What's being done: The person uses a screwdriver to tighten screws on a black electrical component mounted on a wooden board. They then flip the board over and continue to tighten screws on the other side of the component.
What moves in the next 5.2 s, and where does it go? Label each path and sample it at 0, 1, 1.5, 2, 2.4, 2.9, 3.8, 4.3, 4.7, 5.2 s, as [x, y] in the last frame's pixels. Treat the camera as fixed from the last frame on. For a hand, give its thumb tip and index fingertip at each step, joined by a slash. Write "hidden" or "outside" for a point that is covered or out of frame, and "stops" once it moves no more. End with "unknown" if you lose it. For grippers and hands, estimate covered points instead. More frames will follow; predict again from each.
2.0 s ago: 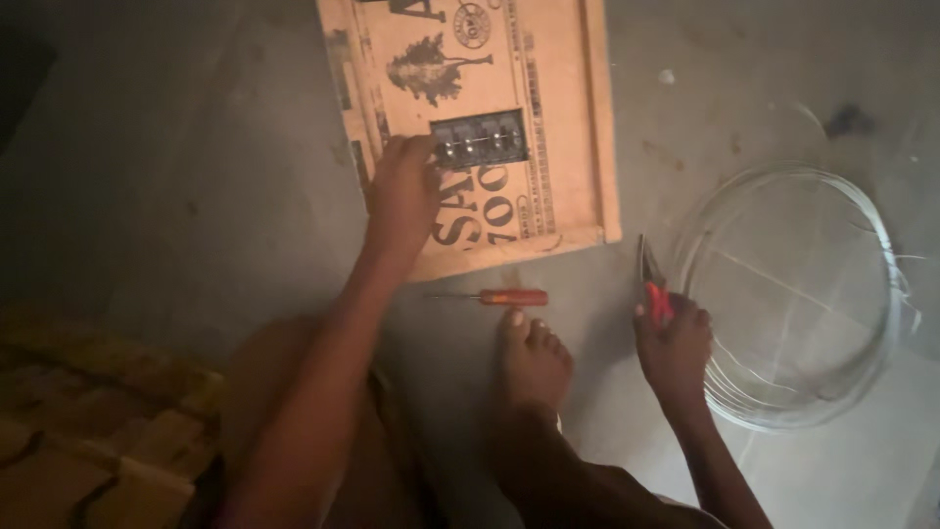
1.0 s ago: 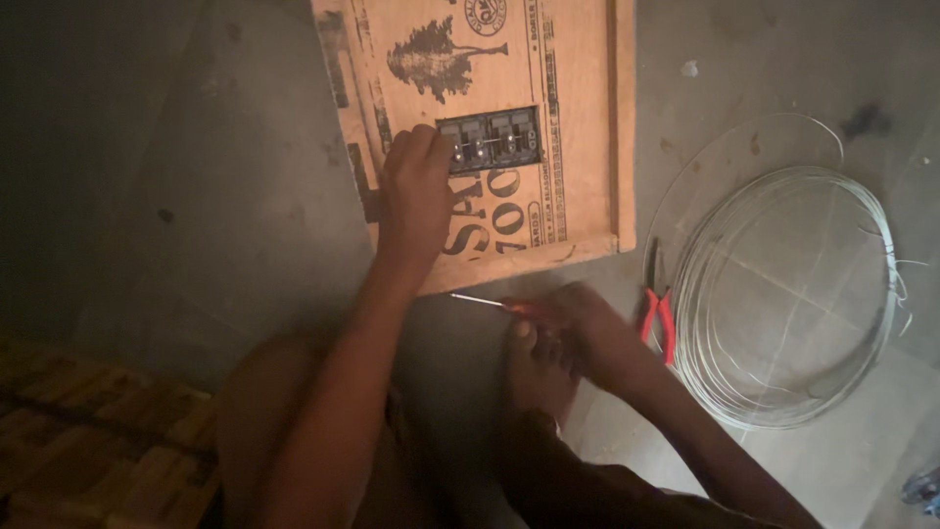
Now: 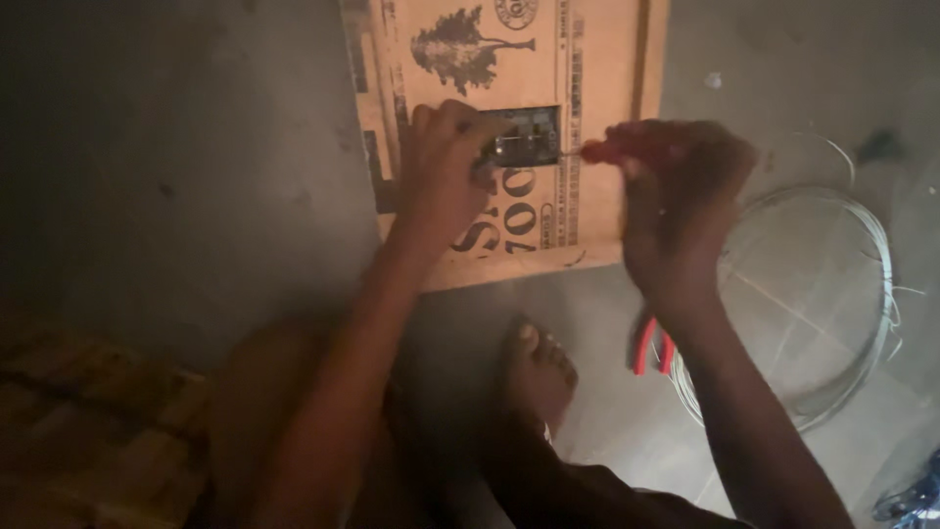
red-handled screwdriver: [605, 151] [598, 111] [602, 115] [598, 123] [581, 130] [581, 134] [605, 136] [599, 135] [593, 131] [603, 144]
left hand: [484, 174]/[506, 128] [514, 186]/[527, 135] [527, 187]/[535, 131] [524, 195]/[536, 130] [528, 193]/[535, 132] [508, 193]/[522, 133] [499, 175]/[519, 127] stops
right hand: [631, 159]/[673, 143] [634, 106]/[648, 96] [624, 116]/[671, 106] [625, 118]/[675, 122] [600, 114]/[634, 109] [608, 142]/[631, 124] [615, 143]/[619, 110] [611, 134]/[615, 109] [603, 140]/[619, 99] [626, 149]/[613, 93]

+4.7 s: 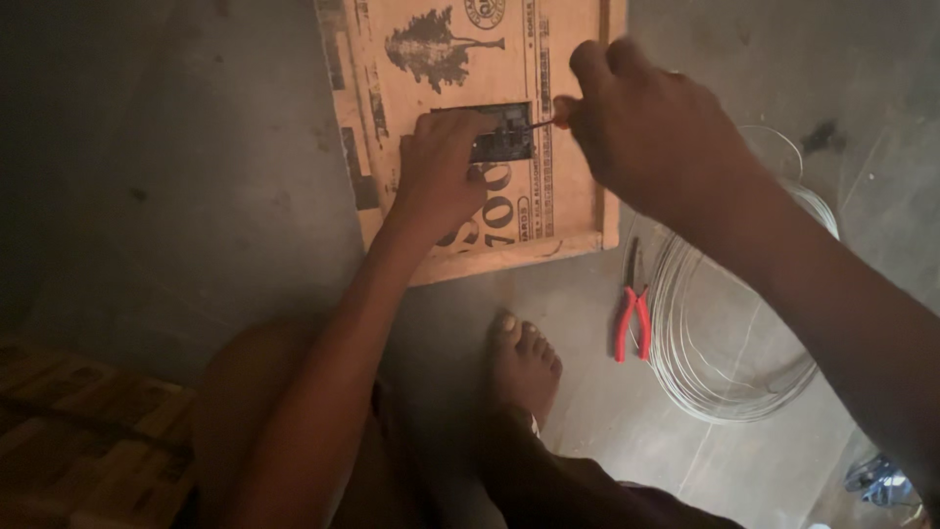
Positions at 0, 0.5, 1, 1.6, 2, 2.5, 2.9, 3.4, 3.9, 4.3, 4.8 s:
red-handled screwdriver: [562, 118] [572, 126] [563, 118] [562, 122] [553, 129] [556, 126] [554, 121] [556, 118] [551, 118] [543, 121] [544, 124]
printed wooden board with black switch modules: [477, 125] [478, 127] [480, 129] [483, 131] [483, 132] [484, 132] [486, 131] [484, 135] [483, 134] [485, 136] [489, 146]
left hand: [468, 175]/[488, 125] [467, 174]/[488, 127] [479, 182]/[507, 124] [483, 191]/[505, 131] [492, 181]/[509, 127] [491, 183]/[509, 128] [474, 174]/[496, 128] [318, 73]/[319, 65] [325, 90]/[315, 66] [327, 91]/[318, 69] [320, 99]/[299, 72]
right hand: [572, 130]/[585, 90] [594, 136]/[578, 82] [569, 124]/[577, 119] [575, 128]/[569, 122] [573, 136]/[559, 134] [596, 133]/[563, 133] [564, 123]/[567, 104] [556, 125]/[581, 81] [556, 128]/[573, 80] [533, 130]/[569, 103] [541, 132]/[549, 83]

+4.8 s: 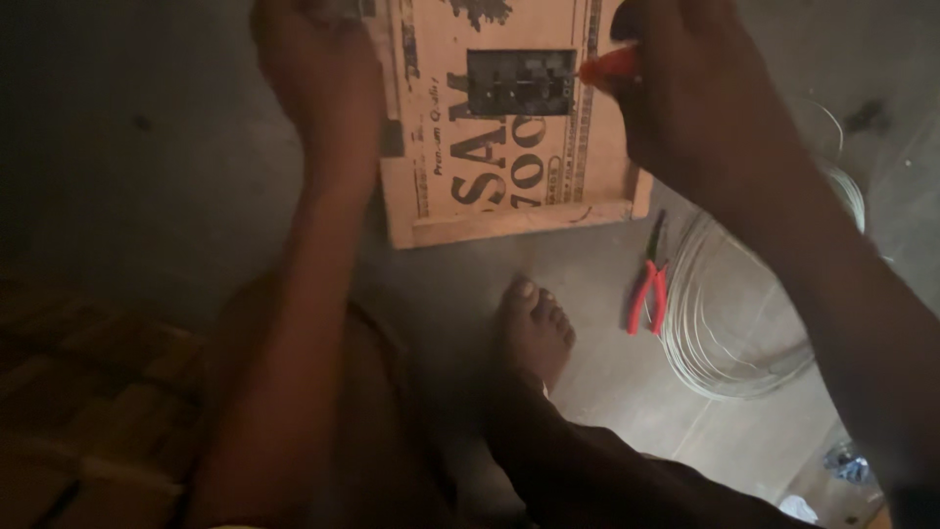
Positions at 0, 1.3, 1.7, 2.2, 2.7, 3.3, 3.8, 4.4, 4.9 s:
red-handled screwdriver: [601, 71] [604, 81] [606, 82] [604, 80] [640, 83] [628, 84] [648, 91] [639, 85] [589, 92]
printed wooden board with black switch modules: [521, 96] [532, 80] [527, 75] [520, 78] [537, 79] [534, 85] [540, 100] [528, 110] [532, 106]
left hand: [341, 28]/outside [406, 26]/[376, 39] [413, 29]/[397, 41] [411, 28]/[393, 30] [436, 33]/[394, 35] [449, 28]/[430, 51] [442, 36]/[409, 43] [425, 40]/[387, 23] [429, 39]/[398, 32]
right hand: [595, 80]/[614, 21] [616, 102]/[659, 78] [627, 96]/[645, 73] [663, 89]/[626, 70] [679, 98]/[668, 78] [651, 118]/[673, 84] [654, 107]/[686, 73] [649, 102]/[650, 81] [601, 117]/[609, 97]

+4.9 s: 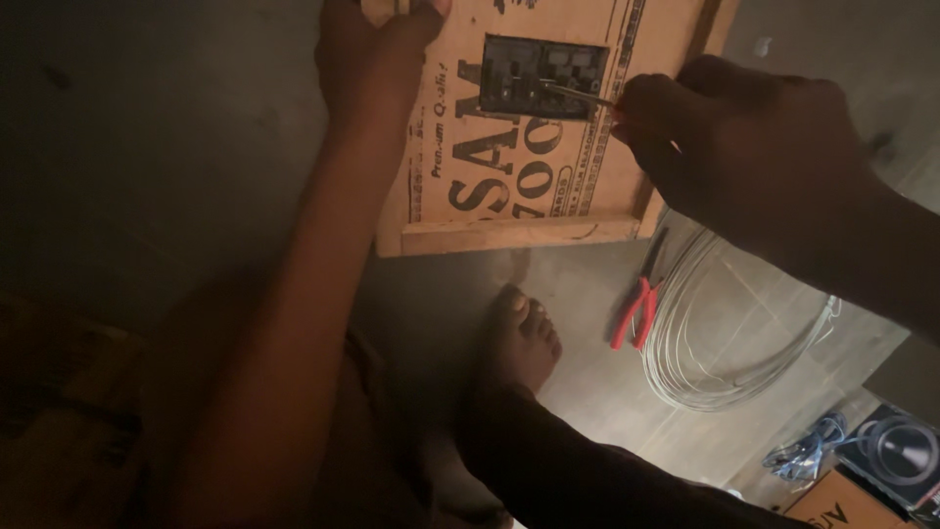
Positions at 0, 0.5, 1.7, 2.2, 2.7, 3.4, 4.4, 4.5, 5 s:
red-handled screwdriver: [615, 106] hidden [686, 158] [668, 340] [631, 344] [586, 334] [542, 312] stops
printed wooden board with black switch modules: [543, 100] [538, 100] [541, 104] [521, 71] [514, 65] [523, 67] [513, 68] [517, 70] [516, 60]
left hand: [436, 6]/outside outside [480, 18]/outside [487, 75]/[506, 57] [490, 76]/[519, 61] [484, 79]/outside [427, 54]/[450, 36] [429, 54]/[454, 35] [438, 51]/[448, 43]
right hand: [624, 137]/[637, 114] [616, 120]/[640, 106] [723, 216]/[712, 171] [682, 390]/[688, 337] [632, 386]/[638, 338] [597, 355]/[594, 330] [552, 332]/[559, 311] stops

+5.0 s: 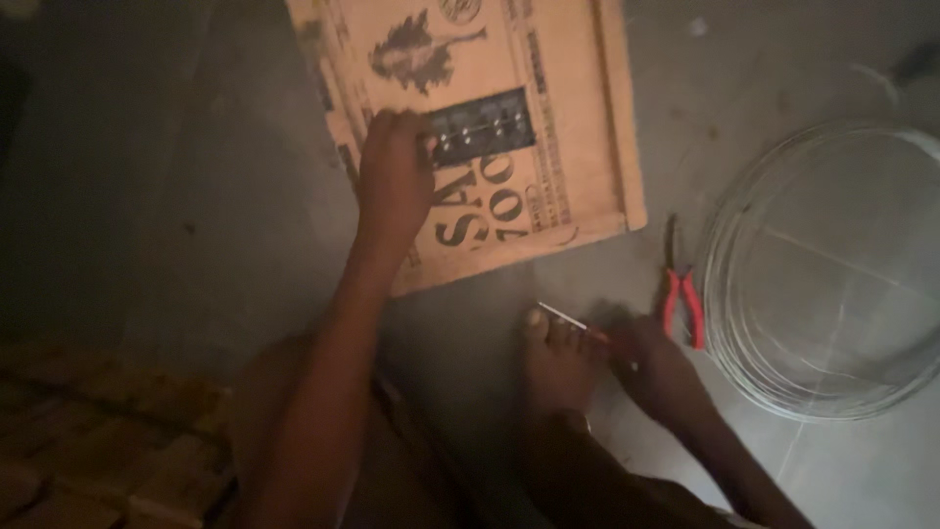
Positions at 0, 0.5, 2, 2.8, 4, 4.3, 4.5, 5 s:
red-handled screwdriver: [593, 334] [601, 342] [605, 340] [703, 183] hidden hidden hidden hidden
printed wooden board with black switch modules: [473, 126] [464, 86] [466, 112] [466, 88] [516, 18] outside outside outside
left hand: [423, 142]/[427, 135] [365, 181]/[355, 163] [379, 202]/[347, 162] [367, 144]/[315, 133] [372, 44]/[336, 36] outside outside outside
right hand: [612, 356]/[612, 333] [606, 357]/[609, 335] [623, 376]/[632, 347] [780, 134]/[777, 129] [670, 7]/[676, 21] [697, 170]/[713, 167] [633, 224]/[647, 210] [650, 210]/[652, 183]

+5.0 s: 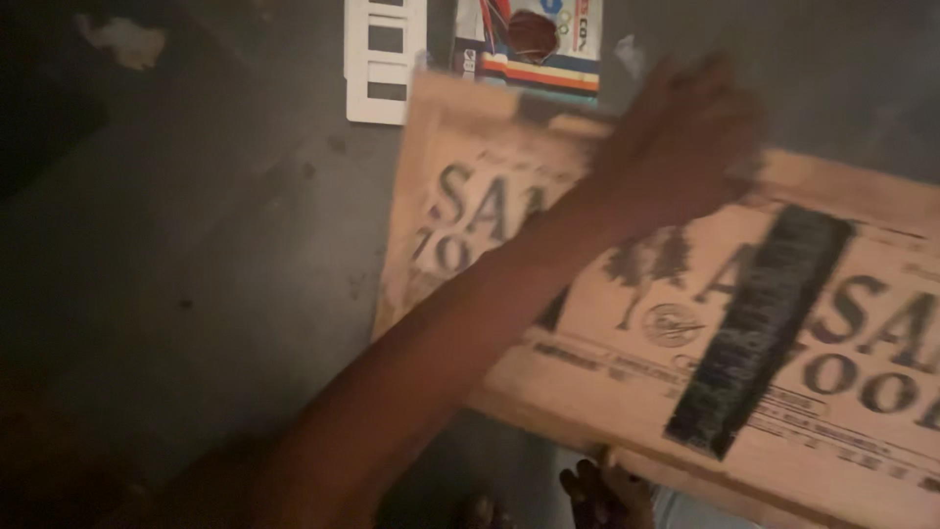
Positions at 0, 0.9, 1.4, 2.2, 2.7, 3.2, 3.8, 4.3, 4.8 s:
printed wooden board with black switch modules: [683, 294] [654, 322] [622, 316] [632, 290] [591, 276] [711, 307] [697, 335] [691, 349] [691, 348]
left hand: [743, 190]/[749, 128] outside/[524, 520] [539, 428]/[494, 376] [501, 283]/[440, 212] unknown
right hand: [603, 455]/[609, 423] [625, 497]/[615, 511] outside/[842, 510] [865, 470]/[865, 461] outside outside/[882, 528] outside outside outside

